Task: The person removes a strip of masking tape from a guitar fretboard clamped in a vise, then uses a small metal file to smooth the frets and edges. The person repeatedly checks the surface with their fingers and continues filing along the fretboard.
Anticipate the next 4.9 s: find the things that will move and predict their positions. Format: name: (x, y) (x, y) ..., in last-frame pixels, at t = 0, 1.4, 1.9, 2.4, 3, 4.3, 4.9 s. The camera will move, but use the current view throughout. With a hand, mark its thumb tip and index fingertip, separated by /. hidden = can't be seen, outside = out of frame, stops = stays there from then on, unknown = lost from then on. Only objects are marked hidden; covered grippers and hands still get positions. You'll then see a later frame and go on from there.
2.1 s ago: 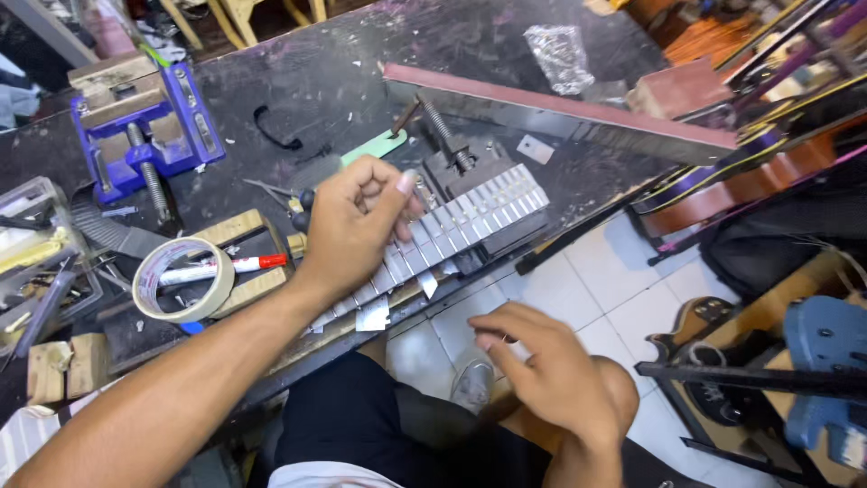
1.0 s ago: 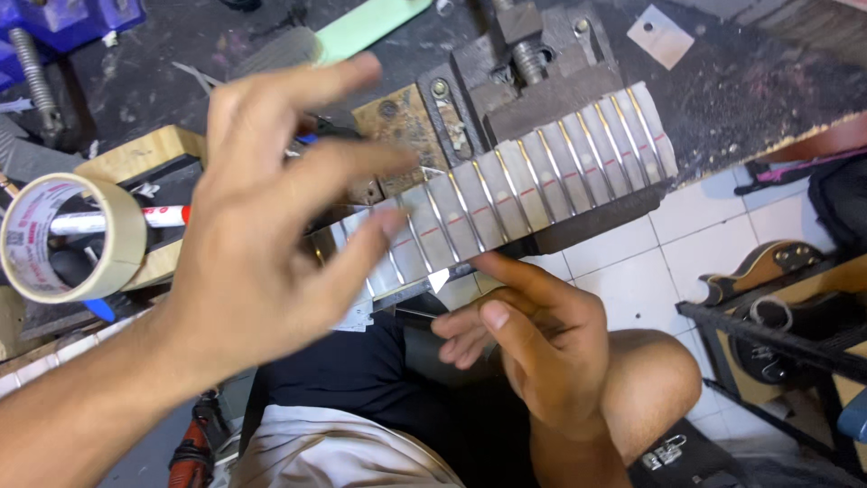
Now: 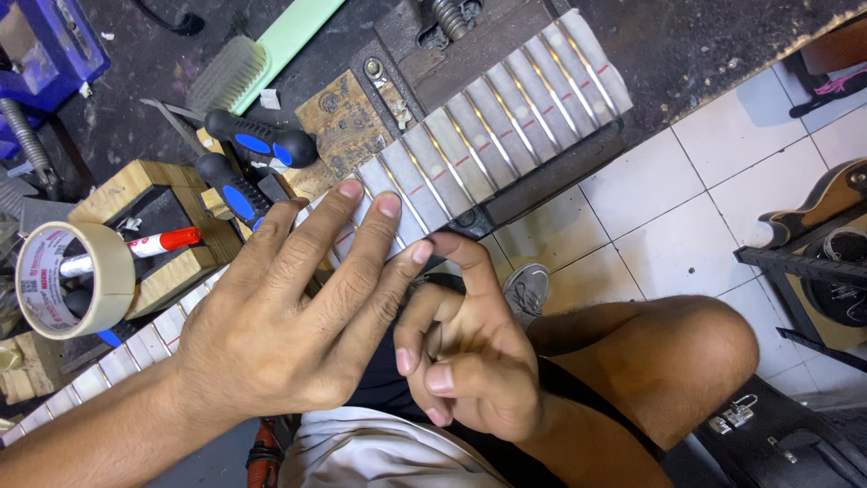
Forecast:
strip of masking tape: hidden hidden hidden hidden hidden (320, 125) (332, 142)
left hand: (380, 302)/(420, 241) (393, 278)/(429, 235) (393, 288)/(422, 245) (386, 273)/(434, 237) (390, 292)/(418, 252) (252, 79)/(226, 126) (278, 122)/(274, 87)
right hand: (430, 372)/(433, 242) (428, 386)/(424, 250) (429, 348)/(429, 247) (426, 370)/(419, 235) (426, 360)/(420, 270) (514, 362)/(519, 365) (479, 358)/(480, 357)

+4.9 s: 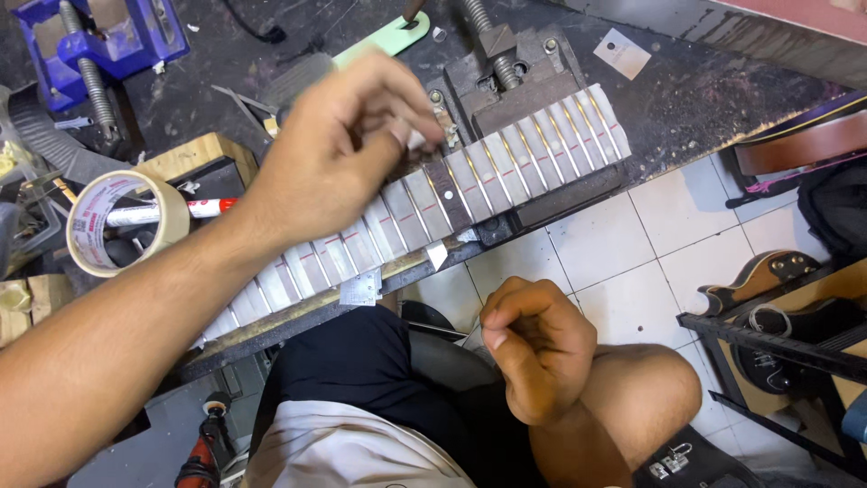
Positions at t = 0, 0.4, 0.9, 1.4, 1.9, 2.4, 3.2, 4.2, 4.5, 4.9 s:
left hand: (381, 113)/(398, 85) (402, 137)/(435, 130) (393, 144)/(422, 131) (380, 136)/(420, 131) (436, 154)/(444, 176) (439, 158)/(446, 187) (447, 158)/(448, 189) (431, 159)/(449, 164) (432, 163)/(449, 165) (440, 154)/(448, 177)
right hand: (495, 327)/(498, 325) (497, 324)/(501, 325) (489, 322)/(488, 318) (489, 322)/(492, 319) (490, 323)/(490, 322) (486, 324)/(486, 321) (473, 322)/(471, 318) (485, 321)/(485, 319) stops

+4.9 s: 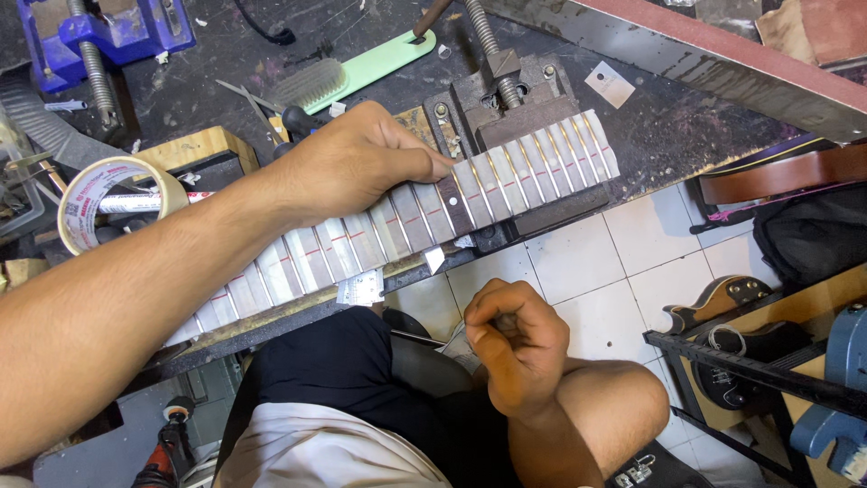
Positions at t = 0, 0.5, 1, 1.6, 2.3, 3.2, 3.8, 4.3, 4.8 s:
strip of masking tape: hidden hidden (413, 163) (399, 134) (421, 131) (414, 100) (423, 107) (404, 85) (428, 104)
small flat metal file: (452, 338) (454, 337) (453, 341) hidden hidden (572, 214) (500, 277) (462, 311) (484, 245)
left hand: (445, 166)/(450, 188) (436, 171)/(453, 183) (421, 119)/(443, 145) (446, 141)/(436, 156) (423, 110)/(432, 120) (410, 77)/(394, 154) (418, 105)/(386, 147) (409, 75)/(419, 124) (424, 92)/(410, 98)
right hand: (478, 324)/(477, 323) (479, 326)/(479, 324) (477, 329)/(476, 327) (472, 338)/(470, 337) (547, 111)/(545, 69) (533, 178)/(524, 214) (429, 272)/(443, 267) (469, 334)/(468, 320) (494, 273)/(506, 239)

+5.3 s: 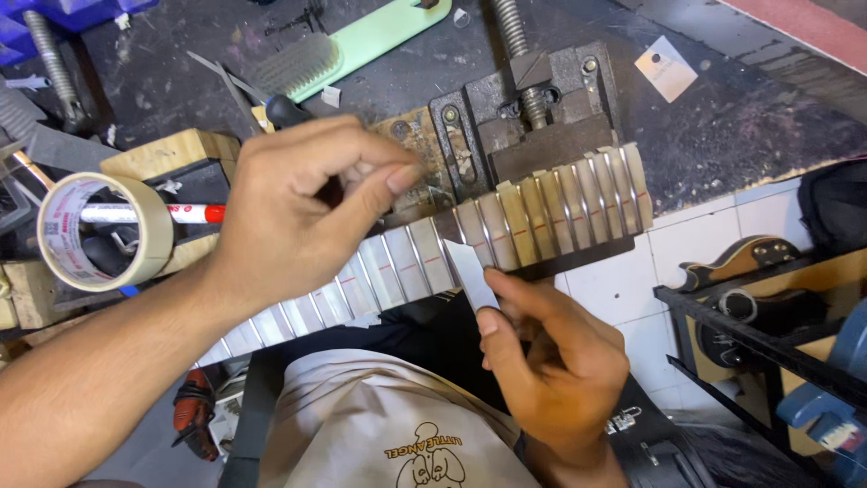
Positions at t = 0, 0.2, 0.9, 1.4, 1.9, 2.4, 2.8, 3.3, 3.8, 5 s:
small flat metal file: (473, 281) (467, 277) (460, 269) (462, 258) (489, 292) (486, 312) (503, 329) (444, 282) (429, 337) hidden
left hand: (410, 167)/(417, 176) (408, 183)/(416, 181) (409, 200)/(413, 205) (403, 190)/(423, 195) (439, 213)/(449, 199) (400, 176)/(404, 194) (355, 117)/(392, 130) (421, 169)/(415, 182) (430, 278)/(478, 284) (430, 285)/(480, 280)
right hand: (490, 308)/(494, 274) (484, 303)/(488, 275) (476, 301)/(480, 270) (477, 293)/(479, 265) (512, 331)/(520, 302) (500, 349)/(505, 330) (520, 361)/(535, 330) (449, 301)/(459, 291) (467, 321)/(476, 262) (456, 337)/(488, 262)

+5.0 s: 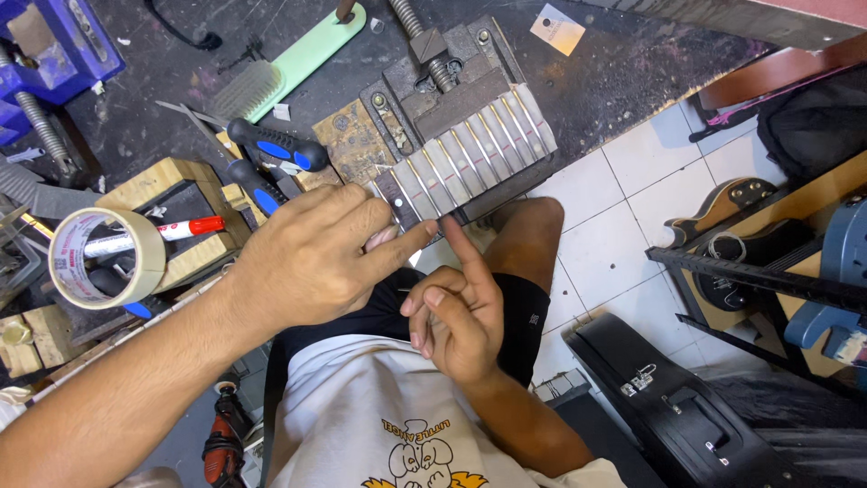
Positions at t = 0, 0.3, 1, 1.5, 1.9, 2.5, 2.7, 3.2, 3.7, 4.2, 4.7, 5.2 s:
left hand: (388, 234)/(430, 223) (391, 228)/(428, 223) (410, 246)/(429, 226) (392, 239)/(425, 215) (404, 242)/(431, 224) (405, 248)/(432, 224) (402, 243)/(438, 214) (407, 247)/(412, 240) (408, 247)/(437, 222) (408, 251)/(438, 224) (400, 248)/(444, 232) (396, 238)/(431, 218)
right hand: (431, 291)/(449, 223) (427, 294)/(445, 225) (435, 292)/(437, 225) (430, 302)/(425, 226) (440, 287)/(437, 226) (445, 279)/(429, 228) (449, 279)/(440, 219) (447, 288)/(440, 226) (441, 288)/(436, 229) (446, 301)/(443, 224) (444, 316)/(445, 228) (443, 315)/(437, 227)

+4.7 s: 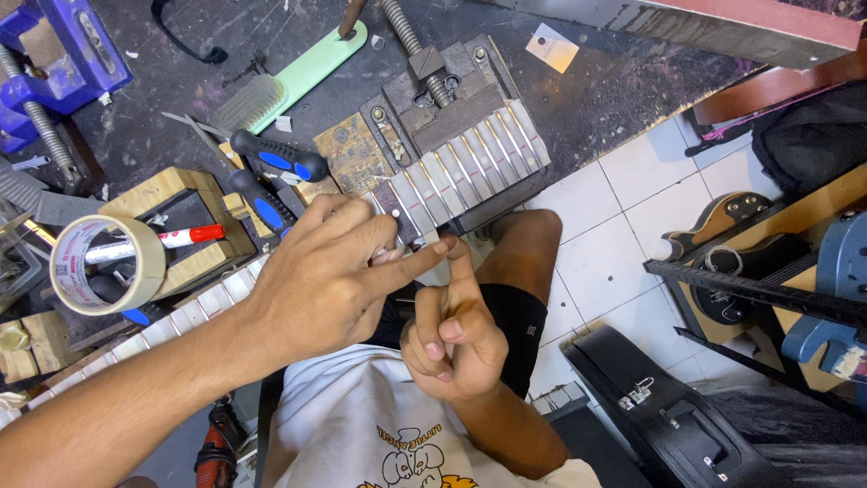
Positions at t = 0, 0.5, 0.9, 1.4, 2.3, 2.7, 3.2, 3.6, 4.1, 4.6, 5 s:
strip of masking tape: hidden hidden hidden (300, 196) (320, 185) hidden hidden hidden hidden hidden hidden
small flat metal file: hidden (406, 307) hidden hidden (391, 315) (396, 316) (374, 322) (372, 320) stops
left hand: (397, 257)/(440, 242) (393, 247)/(428, 228) (337, 203)/(372, 162) (284, 192)/(319, 176) (335, 190)/(348, 192) (315, 181)/(359, 173) (255, 199)/(310, 207) (305, 223)/(334, 223) (344, 201)/(352, 216) (352, 196)/(341, 222) (347, 190)/(339, 213)
right hand: (441, 325)/(442, 238) (439, 324)/(434, 236) (391, 302)/(387, 169) (353, 326)/(336, 196) (431, 339)/(419, 261) (449, 328)/(455, 242) (408, 344)/(398, 263) (403, 341)/(401, 260) (405, 332)/(406, 257) stops

